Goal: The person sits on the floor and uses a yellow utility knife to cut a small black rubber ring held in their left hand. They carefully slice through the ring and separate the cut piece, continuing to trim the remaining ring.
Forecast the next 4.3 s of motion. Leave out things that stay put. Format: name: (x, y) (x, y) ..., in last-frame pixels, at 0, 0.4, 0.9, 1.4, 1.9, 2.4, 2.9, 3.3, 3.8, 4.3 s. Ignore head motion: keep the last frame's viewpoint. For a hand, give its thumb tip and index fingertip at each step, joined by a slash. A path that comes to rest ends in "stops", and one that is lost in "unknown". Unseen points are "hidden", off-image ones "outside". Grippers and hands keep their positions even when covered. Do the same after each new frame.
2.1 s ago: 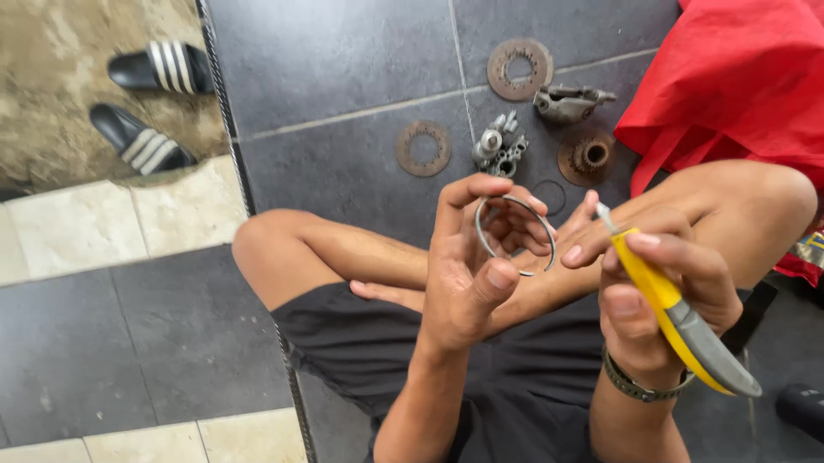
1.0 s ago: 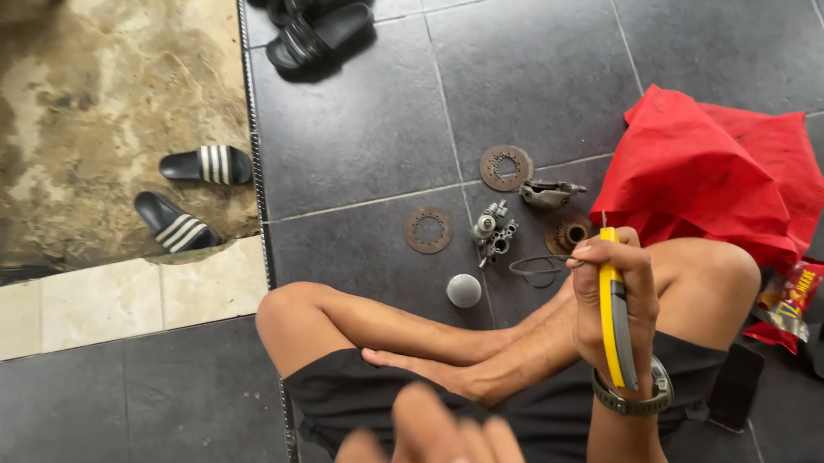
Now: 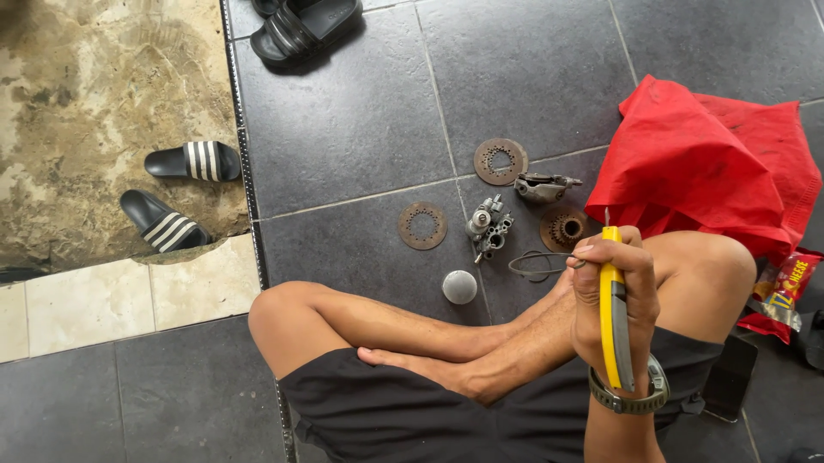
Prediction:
yellow and grey utility knife: (617, 304) (617, 309) (622, 327) (610, 329) (641, 352) (636, 354) (623, 362) (626, 365) (636, 371) (643, 367)
thin dark ring: (539, 264) (541, 268) (541, 296) (530, 289) (518, 281) (521, 292) (527, 294) (531, 297) (533, 305) (536, 307)
right hand: (584, 258)/(581, 255) (582, 267)/(586, 260) (580, 287)/(584, 276) (571, 285)/(572, 267) (584, 326)/(563, 300) (562, 324)/(551, 299) (550, 322)/(557, 301) (554, 321)/(561, 302) (555, 328)/(559, 306) (558, 335)/(559, 312)

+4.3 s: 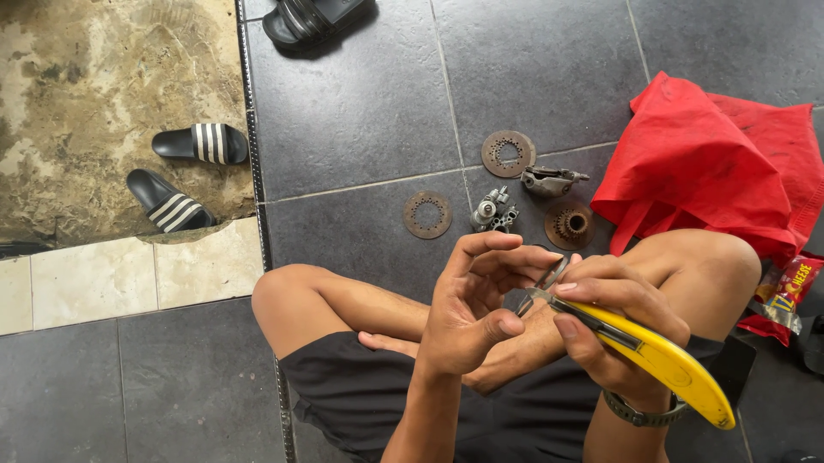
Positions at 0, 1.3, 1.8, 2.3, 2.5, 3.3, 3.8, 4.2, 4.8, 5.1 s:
yellow and grey utility knife: (645, 347) (632, 347) (628, 352) (637, 348) (636, 347) (627, 351) stops
left hand: (518, 324)/(518, 244) (517, 327)/(512, 238) (526, 328)/(510, 235) (528, 334)/(511, 236) (528, 332)/(510, 236) (524, 328)/(510, 235) (525, 321)/(511, 236) (521, 311)/(513, 232) (525, 303)/(523, 235) (528, 302)/(536, 242)

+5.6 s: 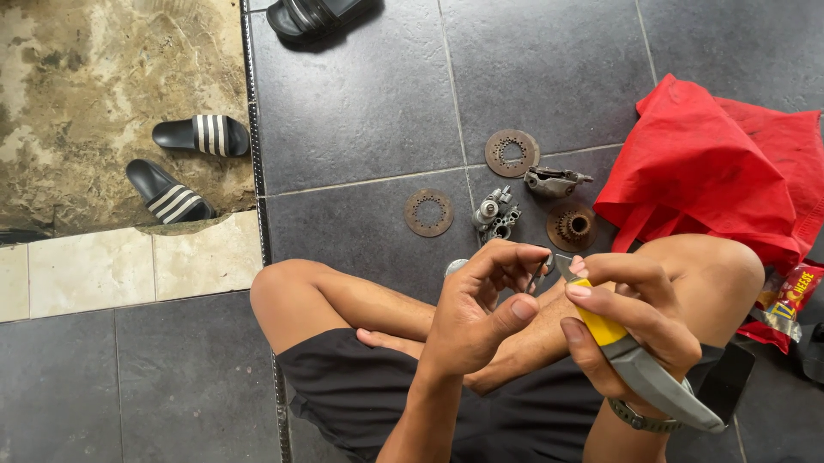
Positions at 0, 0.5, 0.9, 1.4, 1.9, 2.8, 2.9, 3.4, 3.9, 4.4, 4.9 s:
yellow and grey utility knife: (628, 351) (630, 351) (619, 348) (620, 345) (622, 346) (625, 346) (628, 347) (631, 348) (639, 348) (640, 351) (652, 356)
thin dark ring: (539, 277) (541, 276) (532, 275) (529, 284) (532, 279) (533, 281) (534, 281) (538, 282) (540, 282) (542, 288) (557, 293)
left hand: (532, 301)/(543, 255) (528, 294)/(543, 238) (523, 285)/(546, 244) (525, 292)/(543, 247) (530, 300)/(543, 246) (524, 295)/(550, 251) (525, 297)/(551, 252) (529, 300)/(555, 254) (531, 300)/(556, 256) (531, 305)/(560, 257) (551, 322)/(571, 260)
right hand: (566, 316)/(573, 292) (570, 313)/(575, 290) (561, 312)/(564, 290) (560, 307)/(563, 287) (565, 309)/(567, 287) (566, 309)/(568, 285) (568, 311)/(569, 287) (571, 312)/(570, 288) (577, 320)/(574, 290) (579, 321)/(587, 285) (584, 321)/(591, 289)

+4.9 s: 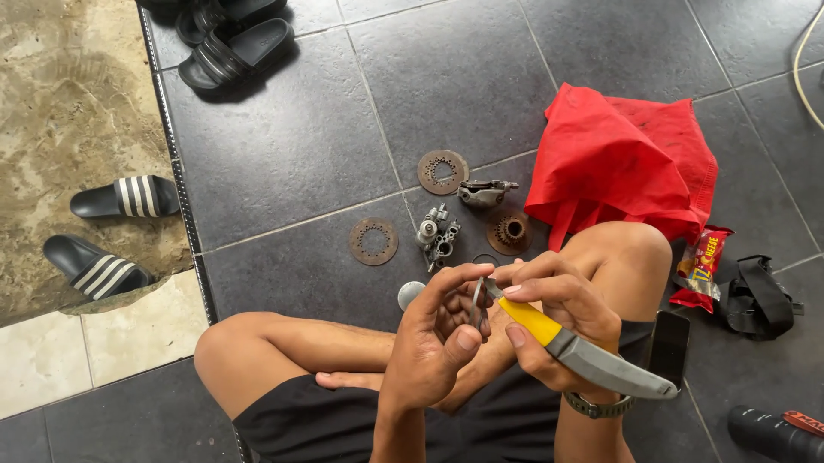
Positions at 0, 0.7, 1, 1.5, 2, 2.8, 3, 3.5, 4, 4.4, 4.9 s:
left hand: (473, 334)/(490, 269) (472, 330)/(489, 269) (475, 331)/(490, 271) (475, 331)/(492, 272) (474, 321)/(493, 269) (468, 318)/(490, 266) stops

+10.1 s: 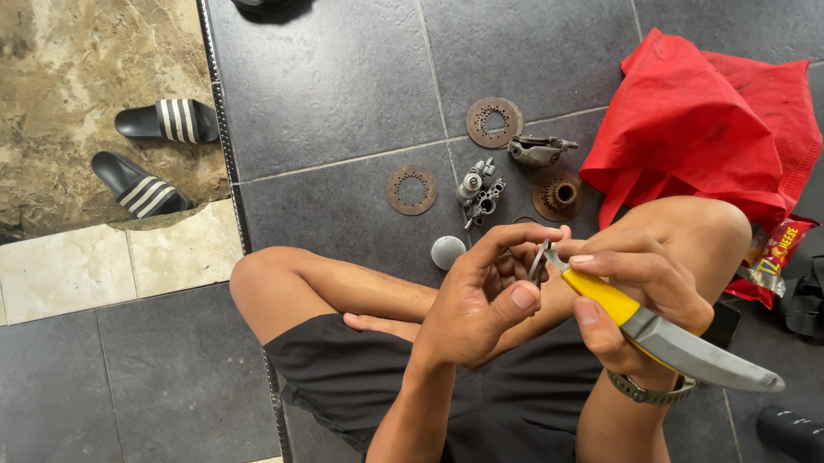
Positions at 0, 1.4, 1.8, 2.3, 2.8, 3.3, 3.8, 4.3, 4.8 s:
thin dark ring: (539, 264) (539, 264) (539, 264) (539, 264) (537, 263) (534, 262) (534, 263) (522, 270) (513, 270)
left hand: (534, 292)/(554, 236) (534, 292)/(554, 236) (535, 294)/(554, 237) (534, 292)/(555, 236) (531, 292)/(553, 236) (530, 291)/(551, 232) (530, 290)/(546, 235) (499, 275)/(538, 238) (479, 261)/(535, 242)

